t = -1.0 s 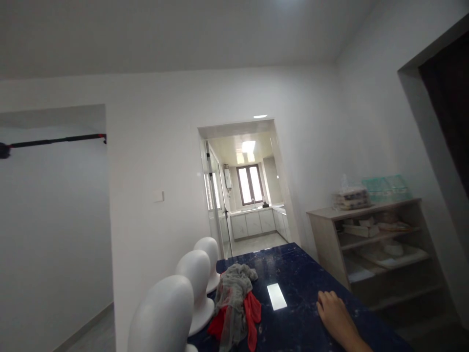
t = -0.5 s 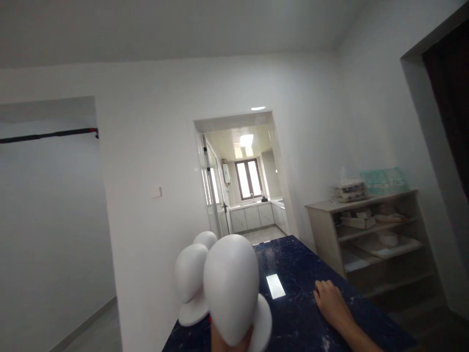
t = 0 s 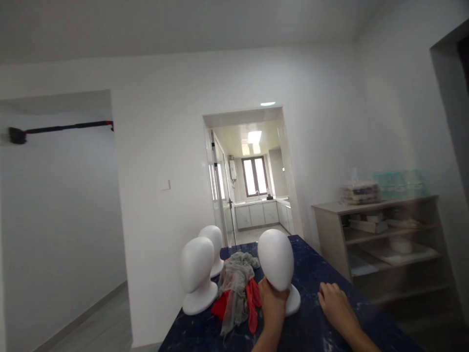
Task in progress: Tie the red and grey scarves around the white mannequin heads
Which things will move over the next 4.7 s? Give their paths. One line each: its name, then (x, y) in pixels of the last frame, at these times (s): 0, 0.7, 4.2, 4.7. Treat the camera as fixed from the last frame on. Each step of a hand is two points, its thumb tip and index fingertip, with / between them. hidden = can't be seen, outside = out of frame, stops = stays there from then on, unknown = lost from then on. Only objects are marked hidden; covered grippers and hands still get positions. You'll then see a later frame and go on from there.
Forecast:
white mannequin head: (277, 266) (280, 278) stops
grey scarf: (237, 284) (239, 277) (256, 249) (303, 205)
left hand: (286, 289)/(274, 277) (231, 291)/(237, 278) (258, 181)/(258, 160) (215, 167)/(224, 149)
right hand: (321, 291)/(320, 295) (320, 291)/(319, 295) (244, 231)/(240, 237) (292, 202)/(295, 216)

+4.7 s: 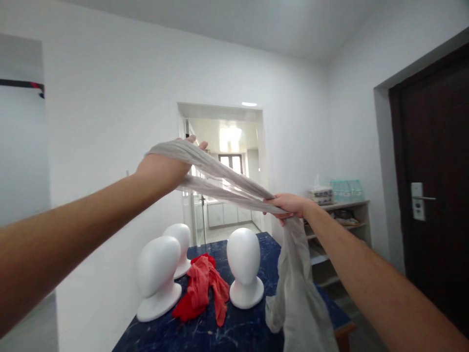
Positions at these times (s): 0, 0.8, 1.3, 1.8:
grey scarf: (271, 205) (243, 250) (247, 262) (246, 323)
left hand: (189, 163)/(200, 145) (175, 187)/(187, 184) unknown
right hand: (262, 203)/(264, 215) (271, 268)/(278, 273) (308, 248)/(313, 250) (307, 289)/(299, 289)

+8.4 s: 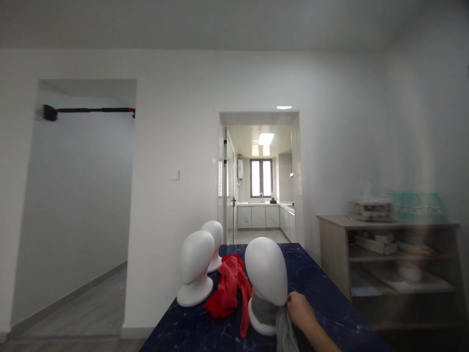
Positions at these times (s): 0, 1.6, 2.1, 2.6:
white mannequin head: (266, 277) (279, 278) stops
grey scarf: (280, 323) hidden (310, 322) (310, 322)
left hand: (255, 309)/(260, 300) (275, 342)/(263, 293) (269, 333)/(261, 292) (274, 341)/(264, 293)

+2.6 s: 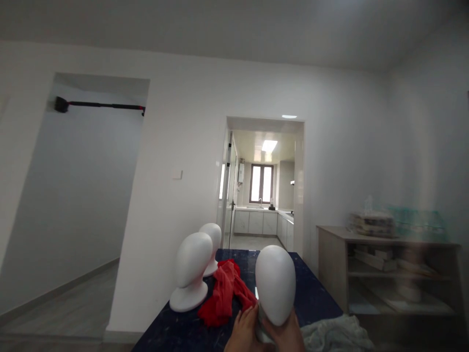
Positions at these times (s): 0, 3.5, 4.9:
white mannequin head: (276, 288) (287, 244) (287, 244)
white mannequin head: (193, 269) (193, 269) (238, 274)
coral red scarf: (229, 288) (229, 288) (363, 264)
left hand: outside/(260, 304) (221, 294)/(221, 304) (243, 297)/(228, 280)

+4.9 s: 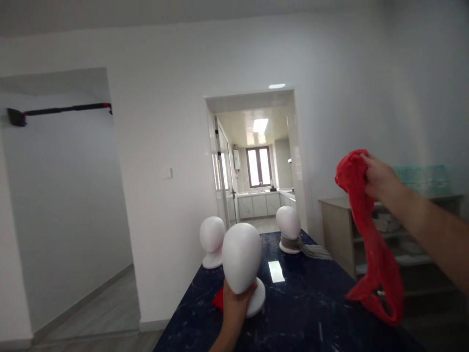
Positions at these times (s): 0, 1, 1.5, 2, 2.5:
white mannequin head: (243, 264) (282, 293) stops
coral red scarf: (370, 235) (386, 289) (345, 332) (320, 326) (306, 275)
left hand: (252, 282)/(235, 269) (309, 334)/(282, 273) (314, 267)/(321, 258) (322, 283)/(338, 266) (271, 259)/(283, 243)
right hand: (356, 156)/(346, 162) (339, 241)/(332, 250) (350, 316)/(318, 277) outside (332, 306)/(316, 292)

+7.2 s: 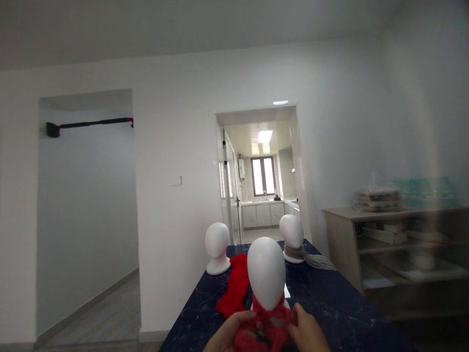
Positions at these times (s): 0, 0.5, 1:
coral red scarf: (269, 326) (277, 324) (289, 322)
left hand: (258, 313)/(259, 320) (273, 348)/(267, 318) (274, 337)/(261, 284)
right hand: (290, 320)/(290, 322) (281, 329)/(281, 337) (307, 339)/(301, 338)

